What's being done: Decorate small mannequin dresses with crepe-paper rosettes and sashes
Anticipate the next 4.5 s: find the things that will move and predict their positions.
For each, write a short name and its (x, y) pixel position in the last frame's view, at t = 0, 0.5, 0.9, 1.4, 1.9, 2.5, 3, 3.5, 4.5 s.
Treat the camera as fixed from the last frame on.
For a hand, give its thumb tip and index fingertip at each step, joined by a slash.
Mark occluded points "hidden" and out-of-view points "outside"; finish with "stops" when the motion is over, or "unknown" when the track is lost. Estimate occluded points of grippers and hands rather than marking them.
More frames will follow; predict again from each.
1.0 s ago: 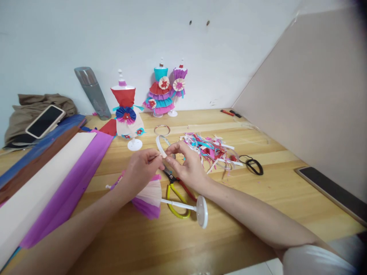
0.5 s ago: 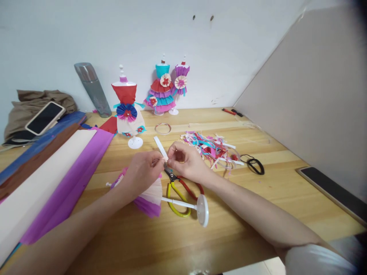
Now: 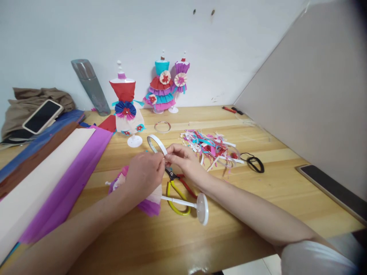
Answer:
white tape roll: (157, 147) (158, 144) (158, 140) (157, 142) (163, 144) (163, 153) (161, 152) (164, 155) (170, 159)
small cream pleated paper piece: (162, 155) (161, 153) (161, 151) (156, 147) (156, 146) (157, 145) (154, 144) stops
left hand: (160, 160)/(158, 168) (158, 158)/(156, 166) (157, 152)/(154, 164) (157, 147)/(157, 158) (154, 148)/(152, 159) (152, 146)/(152, 157) (155, 143)/(155, 156) (154, 142)/(155, 155) (157, 144)/(156, 154)
right hand: (165, 158)/(166, 158) (168, 158)/(166, 156) (170, 156)/(161, 153) (169, 156)/(159, 152) (168, 157)/(164, 161) (167, 159)/(165, 165) (166, 157)/(157, 152) (165, 155)/(164, 158) (169, 159)/(166, 157)

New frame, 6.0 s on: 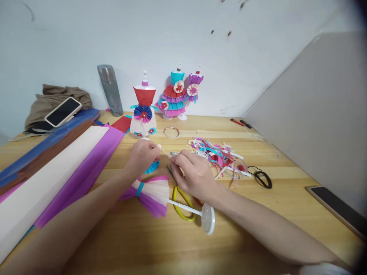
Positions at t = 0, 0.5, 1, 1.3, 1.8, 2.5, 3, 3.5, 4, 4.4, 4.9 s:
white tape roll: (178, 157) (185, 156) (187, 149) (189, 155) (189, 165) (178, 158) (180, 156) (180, 150) (176, 148) (178, 155) (178, 144)
small cream pleated paper piece: (159, 147) (163, 145) (171, 154) (177, 160) (170, 151) (159, 136) (164, 142) (168, 146) (166, 142) (166, 146) (162, 144)
left hand: (161, 146)/(158, 159) (161, 147)/(158, 154) (167, 156)/(166, 164) (174, 162)/(171, 163) (173, 165)/(180, 167) (165, 139)/(163, 144) (168, 144)/(165, 149) (174, 149)/(168, 154) (172, 144)/(165, 149) (171, 149)/(166, 154) (165, 148)/(163, 152)
right hand: (177, 164)/(172, 167) (183, 153)/(177, 156) (185, 145)/(180, 144) (185, 145)/(178, 146) (176, 158)/(174, 159) (180, 142)/(177, 142) (183, 136)/(176, 132) (184, 135)/(180, 131) (183, 141)/(179, 136) (182, 142)/(179, 141) (188, 137)/(185, 133)

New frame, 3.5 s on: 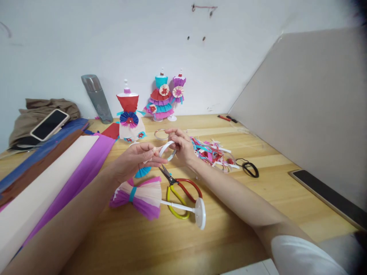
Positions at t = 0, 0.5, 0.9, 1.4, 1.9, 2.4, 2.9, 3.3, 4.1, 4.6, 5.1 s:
white tape roll: (167, 151) (164, 150) (166, 157) (165, 146) (163, 143) (162, 140) (159, 138) (159, 138) (168, 154) (169, 158) (169, 155)
scissors with red and yellow handles: (177, 189) (177, 189) (177, 189) (177, 189) (177, 189) (178, 170) (193, 161) (188, 162) (181, 156) (186, 152) (189, 148)
small cream pleated paper piece: (154, 149) (151, 145) (152, 149) (148, 148) (149, 148) (147, 148) (146, 147) (147, 148) (159, 165) stops
left hand: (159, 152)/(155, 157) (156, 147)/(152, 153) (156, 152)/(153, 157) (152, 152)/(150, 155) (153, 152)/(151, 155) (151, 151)/(150, 155) (149, 149)/(147, 153) (150, 150)/(148, 153) (161, 163)/(164, 162) (163, 164)/(162, 170) (161, 162)/(159, 166)
right hand: (171, 137)/(167, 133) (170, 143)/(166, 138) (170, 143)/(167, 143) (175, 138)/(172, 135) (182, 186)/(179, 184) (182, 167)/(175, 164) (197, 161)/(185, 154) (188, 168)/(184, 154) (181, 159)/(176, 136) (179, 156)/(180, 130) (179, 156)/(176, 135)

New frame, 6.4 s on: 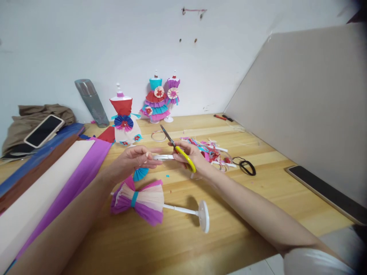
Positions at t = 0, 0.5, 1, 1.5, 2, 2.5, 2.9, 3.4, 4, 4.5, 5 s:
white tape roll: (163, 157) (163, 159) (156, 157) (158, 160) (160, 162) (164, 165) (162, 160) (164, 161) (161, 160) (152, 155) (156, 155)
scissors with red and yellow handles: (179, 150) (176, 154) (177, 155) (176, 172) (182, 180) stops
small cream pleated paper piece: (147, 154) (148, 156) (140, 152) (143, 152) (149, 157) (153, 158) (150, 155) (159, 163) (163, 168) (166, 172) (168, 175)
left hand: (150, 157)/(150, 161) (151, 158)/(149, 163) (144, 153)/(145, 157) (146, 153)/(146, 159) (152, 160)/(154, 164) (156, 161)/(157, 164) (152, 156)/(154, 160) (161, 163)/(166, 166) (163, 167)/(170, 170) (164, 170)/(173, 174) (166, 174)/(173, 181)
right hand: (171, 157)/(168, 145) (170, 157)/(165, 151) (175, 163)/(173, 151) (176, 167)/(172, 166) (167, 167)/(166, 169) (170, 168)/(172, 171) (172, 166)/(167, 157) (168, 163)/(172, 168) (169, 165)/(171, 166) (169, 166)/(170, 169) (170, 169)/(169, 169)

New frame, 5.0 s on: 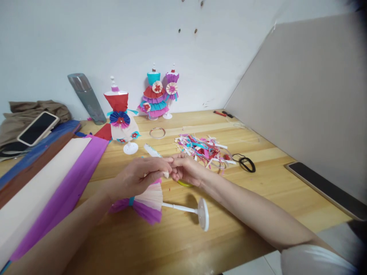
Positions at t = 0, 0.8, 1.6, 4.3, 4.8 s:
white tape roll: (153, 153) (155, 156) (147, 180) hidden (125, 188)
scissors with red and yellow handles: (181, 180) (181, 180) (178, 169) (175, 166) (179, 178)
small cream pleated paper piece: (166, 174) (123, 154) (129, 170) hidden (85, 192)
white tape backing strip: (171, 163) (168, 154) hidden (140, 164) (145, 169)
left hand: (164, 172)/(171, 180) (123, 140)/(124, 145) (131, 171)/(132, 183) unknown
right hand: (169, 167)/(168, 167) (175, 156)/(178, 159) (182, 169)/(171, 164) (177, 162)/(176, 163) (146, 172)/(155, 178)

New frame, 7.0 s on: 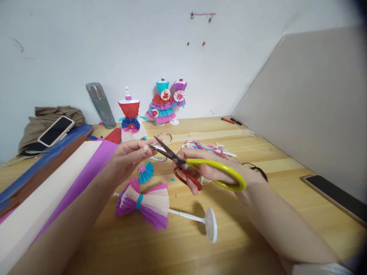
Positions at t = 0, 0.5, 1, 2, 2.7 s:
scissors with red and yellow handles: (188, 165) (186, 168) (182, 168) (181, 168) (178, 172)
right hand: (193, 170)/(181, 176) (184, 180)/(181, 173) (175, 181)/(177, 172) (190, 174)/(175, 178) (178, 177)/(181, 173)

